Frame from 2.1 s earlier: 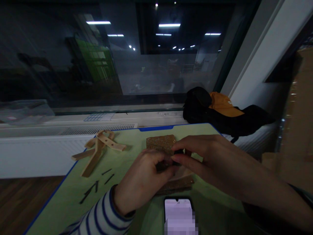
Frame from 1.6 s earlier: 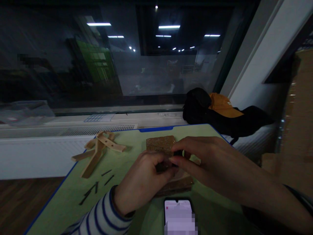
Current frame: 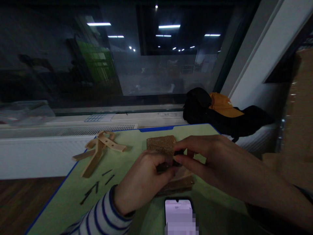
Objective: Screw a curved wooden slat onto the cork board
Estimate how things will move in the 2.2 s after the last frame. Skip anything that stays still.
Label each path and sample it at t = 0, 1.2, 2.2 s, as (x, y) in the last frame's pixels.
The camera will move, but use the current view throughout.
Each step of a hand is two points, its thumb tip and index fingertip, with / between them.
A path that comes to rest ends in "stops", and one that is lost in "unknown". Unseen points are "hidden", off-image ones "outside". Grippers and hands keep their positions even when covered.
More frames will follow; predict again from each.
right hand: (179, 158)/(171, 155) (180, 158)/(172, 154) (181, 160)/(177, 164)

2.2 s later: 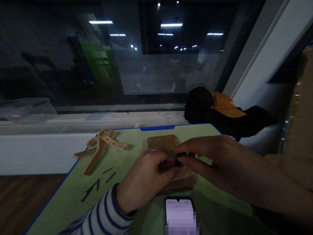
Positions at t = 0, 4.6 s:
left hand: (177, 168)/(180, 165) (170, 175)/(172, 179)
right hand: (183, 160)/(179, 163) (189, 163)/(173, 157)

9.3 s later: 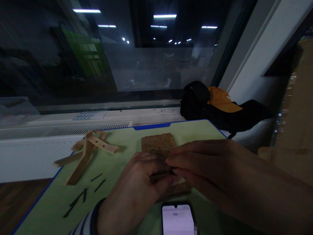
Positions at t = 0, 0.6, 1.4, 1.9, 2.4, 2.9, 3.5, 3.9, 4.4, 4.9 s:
left hand: (174, 175)/(176, 179) (177, 175)/(178, 185) (176, 177)/(175, 186) (174, 178)/(174, 183) stops
right hand: (183, 172)/(165, 169) (180, 173)/(169, 169) (180, 177)/(172, 180) (176, 173)/(162, 168) (178, 180)/(173, 181) (177, 182)/(166, 171) (176, 179)/(171, 178) (176, 178)/(168, 175) (184, 179)/(166, 175) (180, 176)/(164, 168)

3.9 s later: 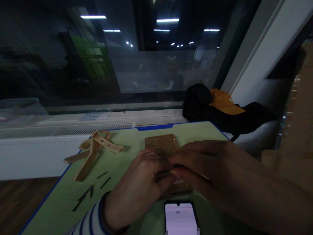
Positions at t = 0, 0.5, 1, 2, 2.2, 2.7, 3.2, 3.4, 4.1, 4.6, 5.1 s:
right hand: (179, 174)/(171, 172) (187, 176)/(170, 171) (183, 173)/(168, 165) (176, 172)/(174, 171) (180, 170)/(164, 163) (180, 175)/(173, 171) (183, 173)/(165, 165) (184, 176)/(169, 175) (176, 171)/(168, 170) (178, 177)/(175, 179) (176, 174)/(174, 176)

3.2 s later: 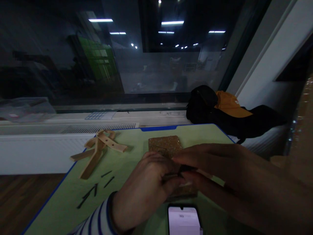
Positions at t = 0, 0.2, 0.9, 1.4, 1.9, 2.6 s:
left hand: (185, 178)/(184, 181) (183, 177)/(183, 185) (182, 178)/(181, 180) (183, 174)/(183, 187) (182, 179)/(180, 180) (182, 175)/(184, 188)
right hand: (189, 176)/(172, 167) (190, 179)/(175, 178) (182, 173)/(173, 172) (184, 179)/(180, 182) (182, 176)/(180, 179) (183, 177)/(178, 176)

